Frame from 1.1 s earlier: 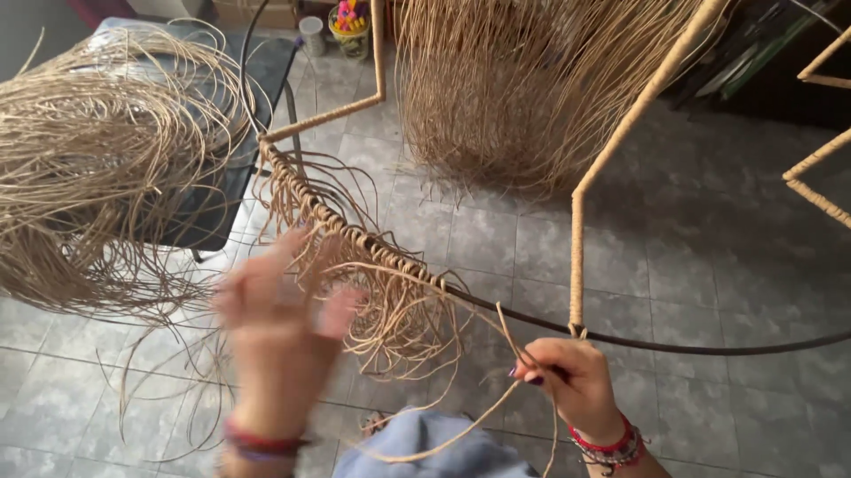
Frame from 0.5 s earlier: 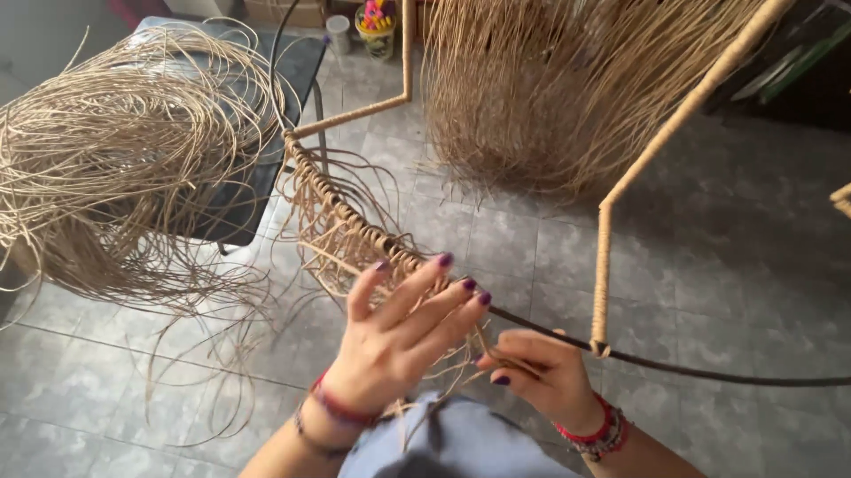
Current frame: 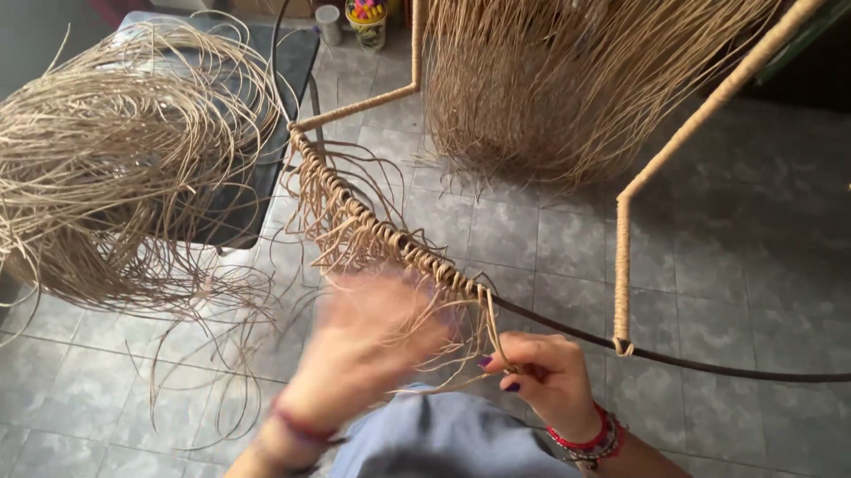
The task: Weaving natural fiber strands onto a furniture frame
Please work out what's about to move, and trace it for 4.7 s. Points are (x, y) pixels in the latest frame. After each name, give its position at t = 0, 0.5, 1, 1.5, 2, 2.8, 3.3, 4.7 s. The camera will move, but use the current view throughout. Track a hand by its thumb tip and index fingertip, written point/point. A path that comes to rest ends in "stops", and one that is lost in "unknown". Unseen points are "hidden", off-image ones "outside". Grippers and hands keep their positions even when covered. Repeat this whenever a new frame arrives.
tan natural fiber strand: (492, 332) (488, 358) (482, 336) (459, 337) (457, 332) hidden hidden hidden
left hand: (423, 349)/(423, 310) (454, 285)/(447, 335) (410, 211)/(410, 267) (418, 382)/(444, 386) (426, 404)/(438, 412) (454, 365)/(481, 324) (143, 345)/(151, 321) outside/(13, 189)
right hand: (505, 383)/(490, 366) (509, 384)/(518, 373) (499, 381)/(481, 377) (481, 392)/(470, 388) (511, 332)/(507, 324) (505, 360)/(495, 334) (206, 365)/(183, 341) (2, 176)/(1, 179)

